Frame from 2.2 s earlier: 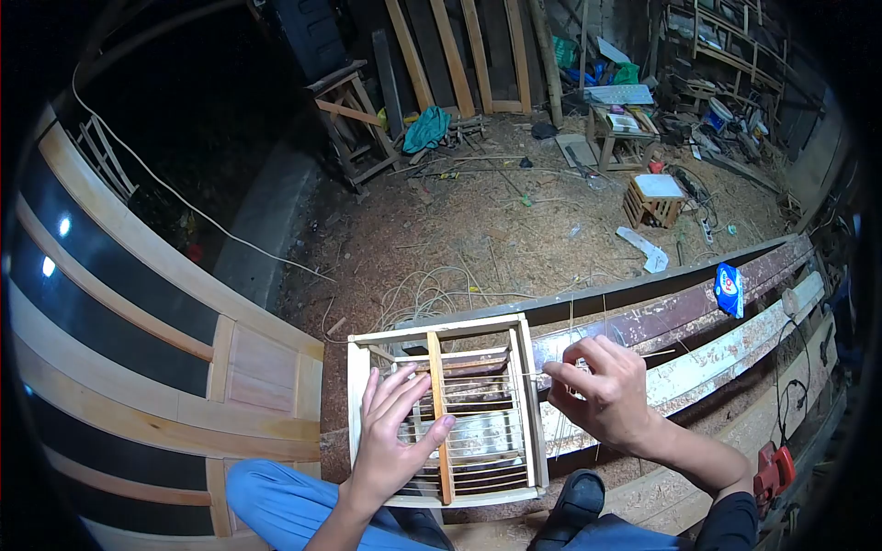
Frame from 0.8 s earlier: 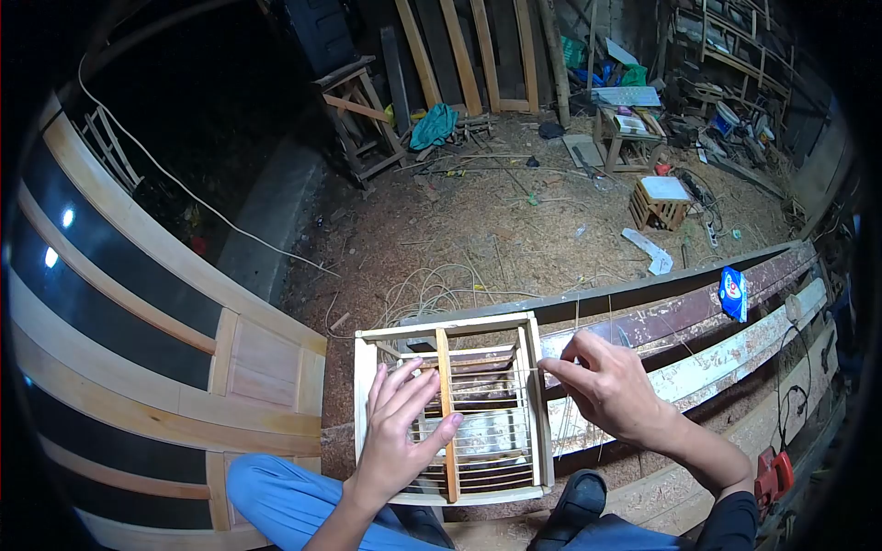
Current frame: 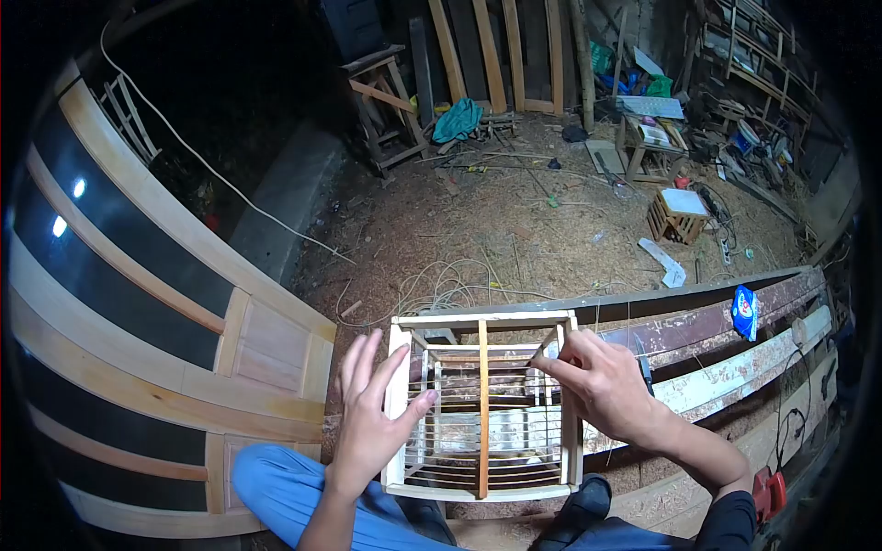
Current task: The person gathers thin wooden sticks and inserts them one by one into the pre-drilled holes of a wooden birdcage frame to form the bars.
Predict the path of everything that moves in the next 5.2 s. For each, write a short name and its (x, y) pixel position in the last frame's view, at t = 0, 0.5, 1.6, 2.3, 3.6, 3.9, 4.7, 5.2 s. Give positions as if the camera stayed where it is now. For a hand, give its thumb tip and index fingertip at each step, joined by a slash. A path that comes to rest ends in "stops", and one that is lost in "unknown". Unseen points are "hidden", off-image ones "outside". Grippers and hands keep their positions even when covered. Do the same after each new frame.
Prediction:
thin wooden stick: (513, 362) (501, 367) stops
left hand: (425, 391)/(401, 349) (436, 393)/(422, 363) (440, 388)/(424, 370) (440, 390)/(423, 374) (440, 390)/(422, 379) (441, 389)/(423, 380) (442, 388)/(425, 372) (427, 374)/(427, 373)
right hand: (566, 381)/(538, 359) (542, 375)/(515, 361) (535, 379)/(515, 361) (536, 384)/(514, 360) (539, 383)/(512, 359) (538, 382)/(513, 360) (528, 381)/(502, 357) (530, 381)/(516, 358)

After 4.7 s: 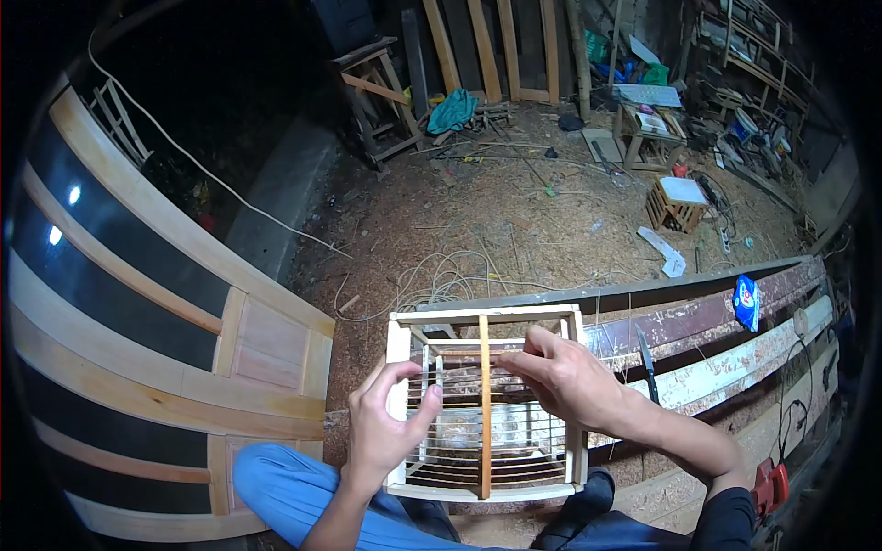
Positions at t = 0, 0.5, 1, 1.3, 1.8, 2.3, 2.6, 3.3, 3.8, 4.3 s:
thin wooden stick: (493, 365) (498, 361) (498, 368) (496, 365) (502, 366) (509, 367) (515, 364) (577, 361) stops
left hand: (439, 387)/(420, 370) (422, 372)/(423, 371) (445, 366)/(432, 370) (441, 363)/(432, 371) (443, 365)/(434, 374) (440, 368)/(430, 372) (470, 356)/(455, 344) (560, 379)/(579, 357) (559, 376)/(584, 354) (546, 379)/(576, 354)
right hand: (527, 378)/(500, 354) (529, 378)/(514, 354) (547, 381)/(518, 357) (546, 380)/(512, 358) (550, 383)/(525, 358) (600, 380)/(587, 359) (603, 380)/(586, 362) (611, 378)/(590, 359) (610, 376)/(591, 356) (603, 382)/(587, 356)

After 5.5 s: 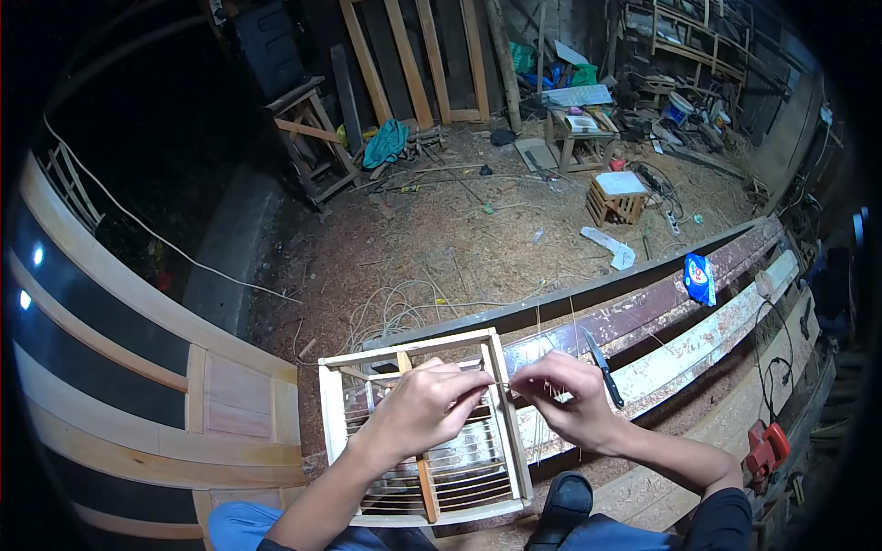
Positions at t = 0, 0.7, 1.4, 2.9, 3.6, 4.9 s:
thin wooden stick: (496, 383) (495, 382) (493, 384) (483, 388) stops
left hand: (480, 395)/(490, 376) (479, 392)/(489, 375) (478, 386)/(489, 366) (470, 395)/(475, 373) (468, 395)/(474, 376) (471, 409)/(472, 391)
right hand: (521, 386)/(516, 373) (509, 379)/(504, 376) (513, 389)/(513, 375) (496, 385)/(504, 343) stops

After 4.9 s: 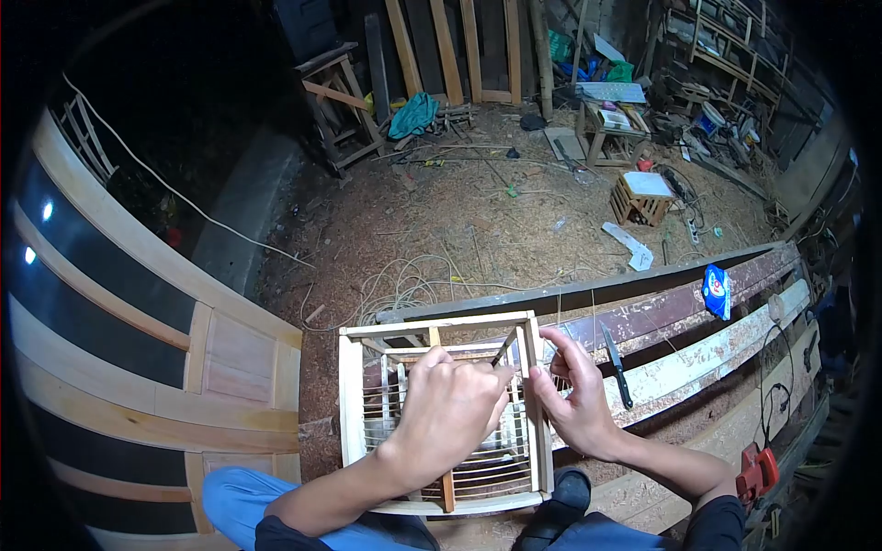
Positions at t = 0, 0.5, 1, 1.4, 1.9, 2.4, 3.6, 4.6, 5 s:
thin wooden stick: (510, 377) (510, 375) (514, 374) (513, 375) (512, 374) (515, 377) (505, 377) (492, 373) (491, 375)
left hand: (500, 395)/(503, 376) (501, 388)/(503, 372) (511, 378)/(507, 371) (510, 380)/(506, 374) (505, 376)/(506, 374) (509, 376)/(510, 373) (495, 372)/(494, 376) (472, 378)/(473, 376) (473, 378)/(478, 376)

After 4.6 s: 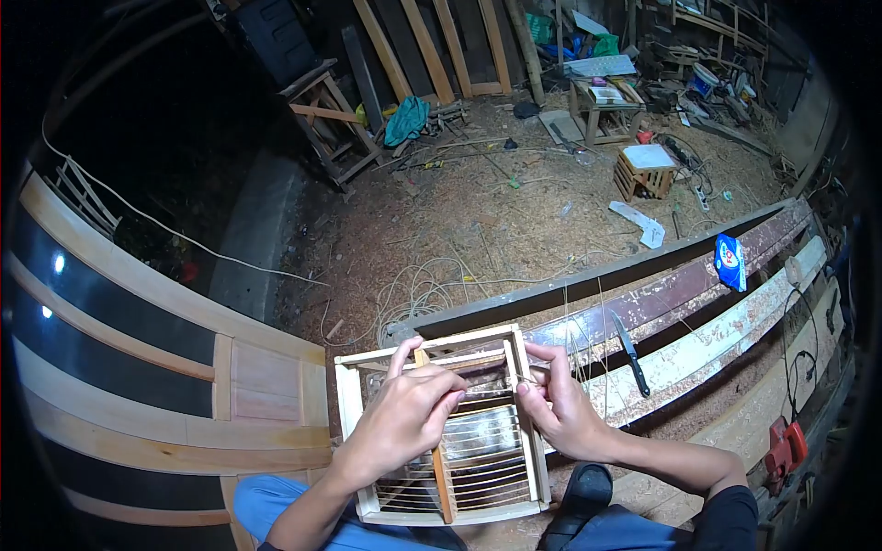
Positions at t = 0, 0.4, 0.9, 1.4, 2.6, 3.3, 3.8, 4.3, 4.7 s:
thin wooden stick: (480, 386) (479, 387) (482, 385) (482, 386) (470, 389) (437, 386) (417, 393) stops
left hand: (457, 393)/(460, 391) (459, 393)/(465, 390) (461, 398)/(466, 387) (465, 405)/(468, 391) (453, 398)/(448, 397) (377, 396)/(380, 384) (381, 401)/(382, 398) (386, 401)/(385, 402) (388, 402)/(388, 400)
right hand: (517, 384)/(524, 348) (518, 384)/(524, 346) (518, 383)/(526, 344) (517, 384)/(525, 343) (517, 384)/(526, 344) (522, 385)/(533, 334) (454, 390)/(454, 378) (447, 394)/(467, 386) (451, 393)/(459, 385)

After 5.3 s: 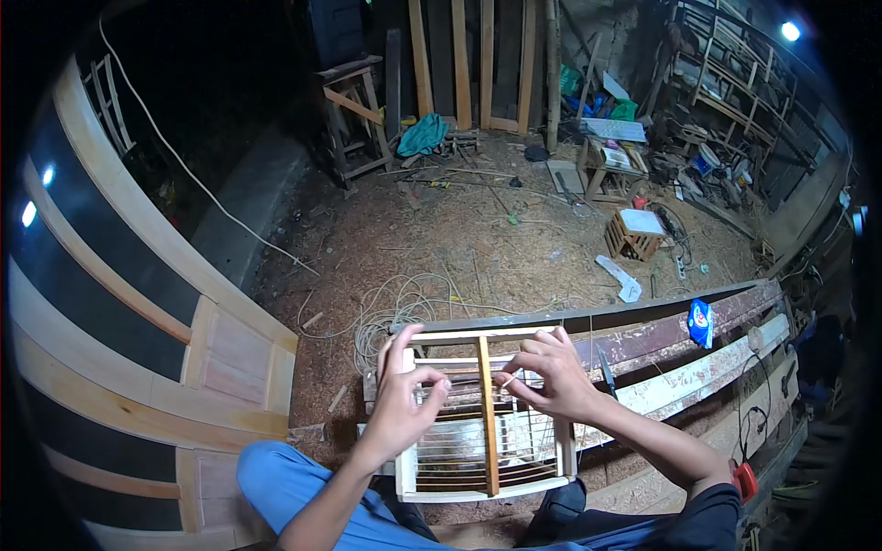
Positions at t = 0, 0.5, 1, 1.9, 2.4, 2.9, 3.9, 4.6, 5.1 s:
wooden birdcage frame: (485, 413) (490, 410) (490, 409) (485, 410) (486, 365) (492, 388) (486, 383) (484, 384) (488, 390)
left hand: (447, 383)/(442, 381) (454, 380)/(450, 370) (449, 385)/(452, 375) (418, 392)/(391, 342) (432, 396)/(428, 381) (440, 395)/(434, 376) (443, 378)/(437, 359) (438, 378)/(432, 364) (447, 390)/(440, 366)
right hand: (500, 382)/(508, 373) (559, 354)/(554, 345) (589, 407)/(586, 382) (562, 391)/(576, 335) (575, 387)/(557, 363) (575, 388)/(559, 356) (557, 371)/(540, 345) (557, 369)/(542, 345) (563, 374)/(545, 353)

